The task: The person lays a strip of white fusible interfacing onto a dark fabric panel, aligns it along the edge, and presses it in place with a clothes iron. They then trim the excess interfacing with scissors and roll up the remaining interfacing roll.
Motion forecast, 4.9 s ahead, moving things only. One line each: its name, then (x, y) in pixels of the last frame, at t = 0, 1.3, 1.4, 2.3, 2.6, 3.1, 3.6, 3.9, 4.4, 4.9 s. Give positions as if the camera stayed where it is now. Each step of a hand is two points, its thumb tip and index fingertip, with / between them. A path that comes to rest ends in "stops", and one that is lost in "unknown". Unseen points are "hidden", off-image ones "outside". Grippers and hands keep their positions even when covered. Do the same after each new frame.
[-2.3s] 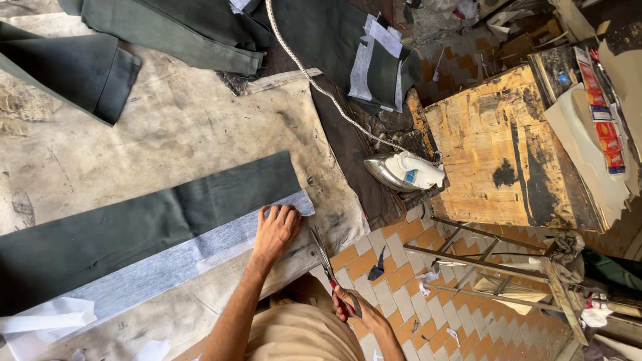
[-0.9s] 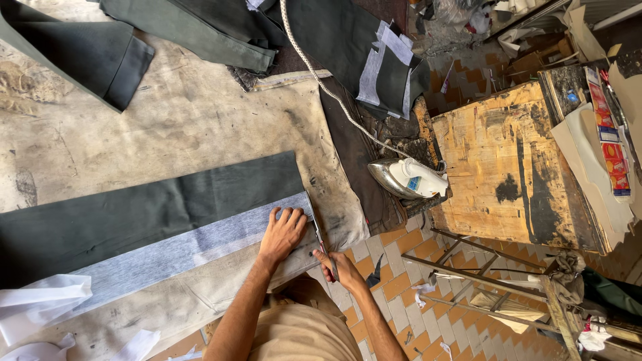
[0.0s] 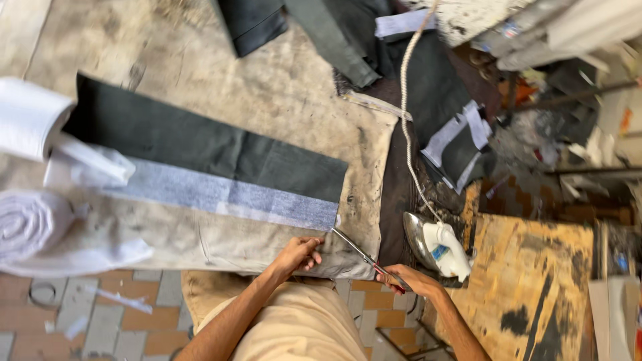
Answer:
red-handled scissors: (375, 265) (361, 232) (359, 231) (321, 222) (308, 218) (287, 211) (284, 215) (308, 248) (224, 286) (197, 273)
thin white interfacing offcut strip: hidden hidden hidden (291, 227) (280, 221) (282, 223) (268, 229) (230, 246) (123, 222) (129, 214)
left hand: (325, 232)/(333, 233) (329, 227)/(331, 229) (329, 228)/(331, 228) (328, 231)/(331, 234) (328, 234)/(331, 235) (328, 234)/(330, 237) (327, 245)/(326, 251) (207, 287)/(208, 285) (56, 250)/(55, 255) (43, 230)/(39, 236)
right hand: (368, 273)/(375, 284) (366, 248)/(381, 246) (363, 247)/(379, 244) (327, 237)/(343, 238) (312, 232)/(329, 233) (295, 224)/(316, 225) (289, 230)/(311, 229) (305, 254)/(323, 266) (238, 284)/(224, 319) (225, 282)/(185, 307)

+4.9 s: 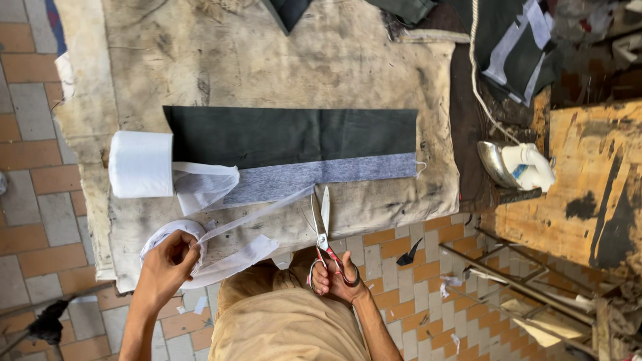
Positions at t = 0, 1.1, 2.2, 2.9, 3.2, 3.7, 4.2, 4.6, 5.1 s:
red-handled scissors: (324, 245) (322, 241) (405, 240) (471, 215) (462, 217) (421, 212) (368, 210) (359, 216) (359, 217)
long dark fabric panel with interfaced edge: (293, 150) (293, 150) (293, 150) (364, 130) (391, 112) (386, 117) stops
thin white interfacing offcut strip: (259, 214) (256, 209) (106, 310) (165, 279) hidden hidden hidden hidden hidden
left hand: (197, 245)/(195, 250) (184, 235)/(183, 242) (148, 277)/(123, 275) (449, 150)/(448, 117) (460, 116)/(458, 89) (348, 171)/(346, 156) (344, 174)/(349, 162) (338, 181)/(347, 165) (343, 179)/(346, 163)
right hand: (353, 246)/(325, 273) (341, 243)/(319, 267) (414, 239)/(406, 259) (476, 208)/(471, 232) (467, 207)/(462, 233) (428, 210)/(429, 233) (377, 213)/(369, 238) (361, 217)/(355, 242) (357, 219)/(356, 242)

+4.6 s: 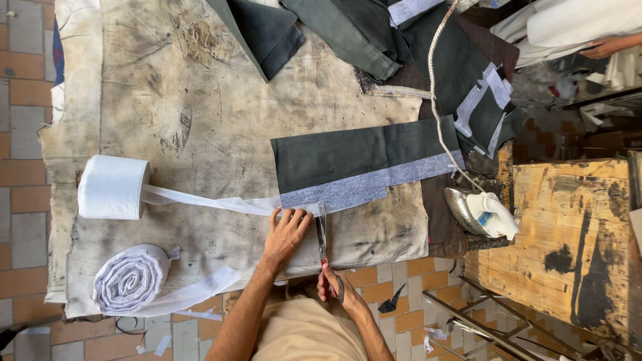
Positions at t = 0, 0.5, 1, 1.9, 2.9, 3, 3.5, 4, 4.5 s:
red-handled scissors: (324, 257) (323, 257) (328, 254) (360, 239) (356, 200) (357, 198) (343, 194) (333, 195) (323, 200)
right hand: (325, 258)/(318, 283) (320, 260)/(319, 283) (330, 256)/(328, 282) (365, 245)/(379, 261) (365, 194)/(376, 201) (367, 201)/(377, 202) (357, 202)/(370, 193) (347, 206)/(360, 198) (337, 216)/(350, 204)

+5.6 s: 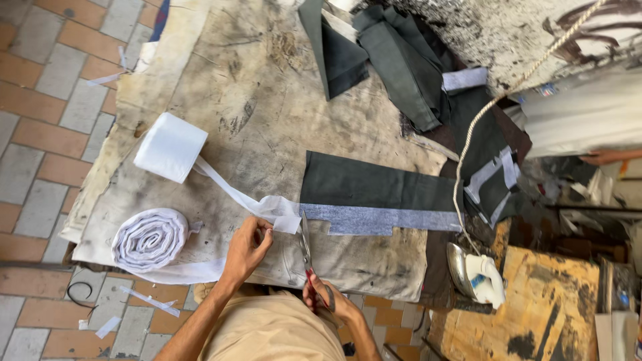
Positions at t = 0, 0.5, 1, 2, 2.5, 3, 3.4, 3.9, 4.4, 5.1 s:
red-handled scissors: (308, 265) (303, 256) (300, 259) (302, 246) (389, 241) (365, 261) (366, 244) (361, 245) (364, 253) (391, 174)
long dark fabric panel with interfaced edge: (379, 198) (379, 198) (379, 198) (379, 198) (379, 200) (326, 193) (309, 170) (314, 155) (333, 204) (292, 161)
left hand: (272, 232)/(268, 228) (265, 233)/(263, 229) (262, 228)/(260, 226) (217, 236)/(212, 234) (335, 228)/(339, 206) (305, 208)/(306, 183) (309, 180)/(315, 151) (327, 174)/(314, 145) (343, 228)/(365, 204) (331, 193)/(338, 157)
right hand: (313, 273)/(305, 298) (306, 261)/(295, 287) (301, 263)/(297, 286) (327, 266)/(323, 279) (399, 257)/(401, 272) (374, 276)/(377, 293) (373, 266)/(377, 274) (365, 265)/(367, 272) (371, 272)/(369, 279) (402, 198)/(410, 190)

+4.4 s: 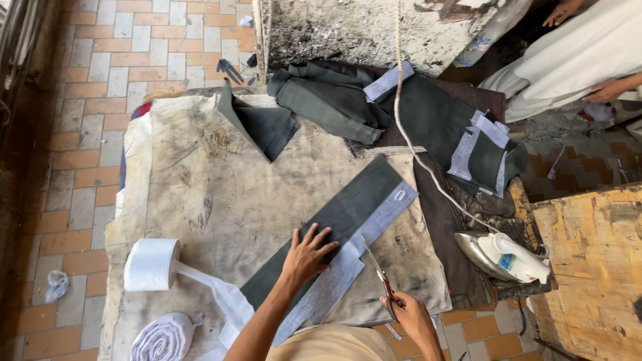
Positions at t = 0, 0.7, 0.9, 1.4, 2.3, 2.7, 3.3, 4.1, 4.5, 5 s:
red-handled scissors: (382, 278) (367, 194) (363, 180) stops
long dark fabric panel with interfaced edge: (326, 246) (265, 227) (260, 228) (251, 211) stops
left hand: (331, 268)/(341, 237) (301, 243)/(291, 210) (293, 219)/(273, 192) (254, 196)/(240, 177) (217, 356)/(206, 339) (265, 304)/(246, 269) (232, 347)/(227, 342) outside (218, 292)/(212, 267) (171, 262)/(119, 233)
right hand: (381, 298)/(387, 305) (368, 218)/(373, 206) (325, 247)/(328, 236) (307, 287)/(298, 270) (264, 328)/(261, 323) (303, 286)/(297, 284) (296, 229)/(291, 227) (318, 296)/(317, 287) (272, 254)/(272, 238) (320, 246)/(317, 244)

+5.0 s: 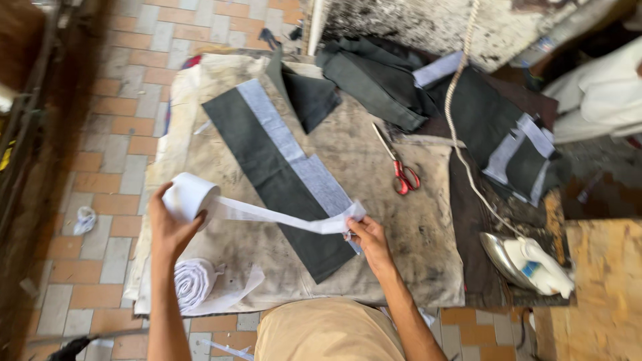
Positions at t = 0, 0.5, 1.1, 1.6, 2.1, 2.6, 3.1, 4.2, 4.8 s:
long dark fabric panel with interfaced edge: (281, 178) (281, 178) (281, 178) (281, 178) (281, 178) (281, 178) (287, 158) stops
smooth white interfacing roll: (191, 199) (220, 245) (220, 234) stops
left hand: (209, 209)/(168, 171) (208, 269)/(226, 227) (301, 258)/(304, 221) (295, 246)/(305, 228) (292, 283)/(297, 268) (285, 286)/(287, 275) (311, 220)/(311, 185) (297, 263)/(285, 260) (290, 263)/(275, 253)
right hand: (349, 220)/(345, 218) (398, 247)/(395, 237) (400, 240)/(404, 233) (401, 230)/(401, 230) (337, 287)/(340, 234) (355, 281)/(352, 276) (340, 255)/(341, 250) (350, 240)/(356, 220) (350, 241)/(358, 222)

